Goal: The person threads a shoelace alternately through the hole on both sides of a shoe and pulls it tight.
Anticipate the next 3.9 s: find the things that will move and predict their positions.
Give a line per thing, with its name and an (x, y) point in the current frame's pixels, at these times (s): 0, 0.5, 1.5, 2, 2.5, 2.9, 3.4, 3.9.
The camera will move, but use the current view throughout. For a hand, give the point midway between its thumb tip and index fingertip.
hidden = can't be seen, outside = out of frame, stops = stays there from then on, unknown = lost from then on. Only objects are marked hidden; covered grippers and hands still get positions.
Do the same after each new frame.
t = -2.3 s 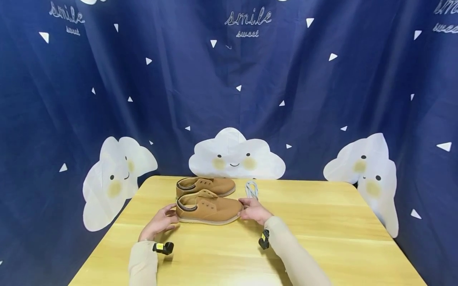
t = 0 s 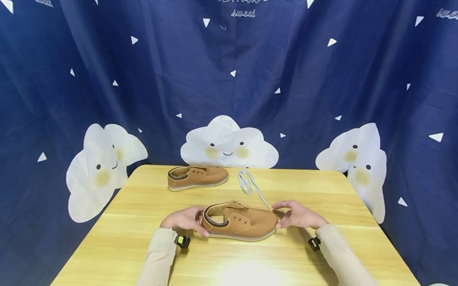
light grey shoelace: (245, 184) (245, 184) (244, 183) (245, 185) (234, 174) (234, 174) (238, 204) (248, 214)
left hand: (207, 229) (206, 229) (207, 233) (205, 232) (202, 202) (217, 183) (231, 215) (225, 221)
right hand: (273, 217) (260, 193) (249, 190) (246, 175) (243, 157) (241, 166) (242, 207) (259, 219)

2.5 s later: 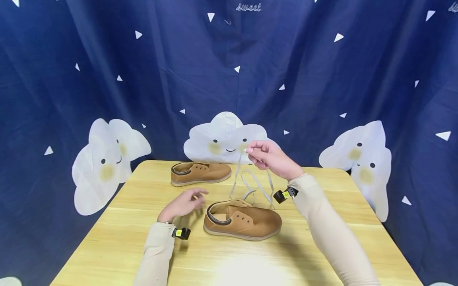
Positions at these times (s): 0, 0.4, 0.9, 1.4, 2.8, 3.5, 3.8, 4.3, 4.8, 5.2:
light grey shoelace: (238, 171) (240, 171) (242, 202) (250, 212) (260, 227) (256, 241) stops
left hand: (205, 198) (220, 179) (234, 211) (228, 217) (231, 226) (241, 233) (241, 229) (244, 226) (245, 209) (246, 211)
right hand: (247, 154) (244, 163) (245, 204) (262, 215) (263, 230) (247, 236) (250, 233) (245, 233) (250, 234) (249, 235)

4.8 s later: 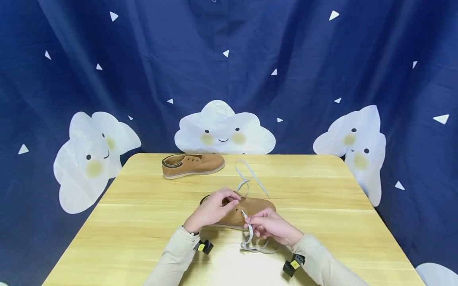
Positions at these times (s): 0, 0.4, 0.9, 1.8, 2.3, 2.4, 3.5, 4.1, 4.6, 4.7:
light grey shoelace: (250, 234) (249, 235) (246, 235) (241, 235) (242, 230) stops
right hand: (244, 227) (244, 228) (240, 226) (241, 228) (245, 206) (244, 205) (245, 201) (245, 206) stops

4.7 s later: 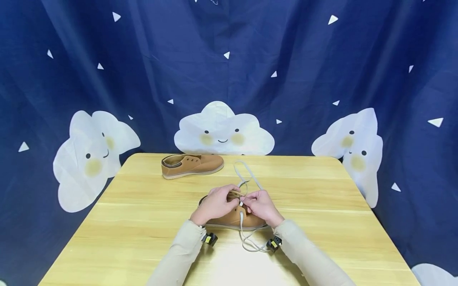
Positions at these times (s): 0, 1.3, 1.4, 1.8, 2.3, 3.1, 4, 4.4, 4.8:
light grey shoelace: (241, 229) (242, 222) (242, 221) (243, 218) (243, 216) (244, 218) (247, 225) (248, 225) (245, 218)
left hand: (238, 196) (233, 201) (232, 204) (231, 206) (230, 204) (231, 204) (248, 230) (250, 230) (243, 217)
right hand: (242, 204) (241, 185) (242, 182) (245, 174) (248, 169) (249, 183) (239, 182) (240, 179) (239, 174)

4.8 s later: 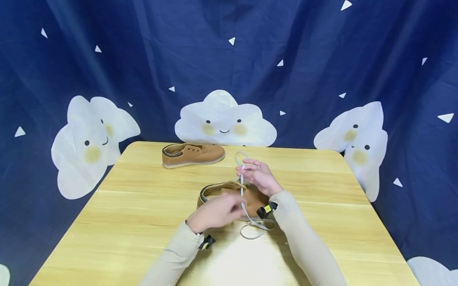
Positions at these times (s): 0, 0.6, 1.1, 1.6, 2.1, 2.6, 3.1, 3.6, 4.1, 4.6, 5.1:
light grey shoelace: (245, 210) (244, 207) (244, 206) (244, 204) (243, 204) (244, 204) (245, 204) (246, 209) (247, 211) (251, 217) (251, 219)
left hand: (245, 210) (228, 196) (228, 196) (229, 194) (233, 193) (235, 199) (235, 196) (235, 200) stops
right hand: (241, 166) (240, 153) (246, 143) (252, 138) (268, 158) (264, 166) (263, 170) (241, 193) (245, 201) (242, 204) (242, 206)

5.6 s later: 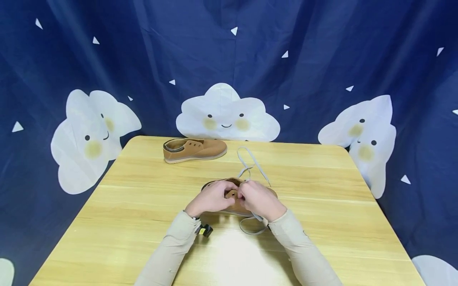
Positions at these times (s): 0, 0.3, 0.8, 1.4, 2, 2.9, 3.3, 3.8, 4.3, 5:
light grey shoelace: (253, 220) (253, 220) (251, 205) (250, 205) (248, 202) (244, 196) (244, 196) (244, 198) (247, 202) (247, 202)
left hand: (236, 196) (236, 197) (235, 192) (234, 189) (232, 176) (217, 159) (205, 166) (208, 175) (236, 193) (238, 195)
right hand: (245, 202) (244, 202) (261, 190) (256, 198) (255, 200) (256, 200) (256, 200) (254, 193) (241, 178) (239, 185)

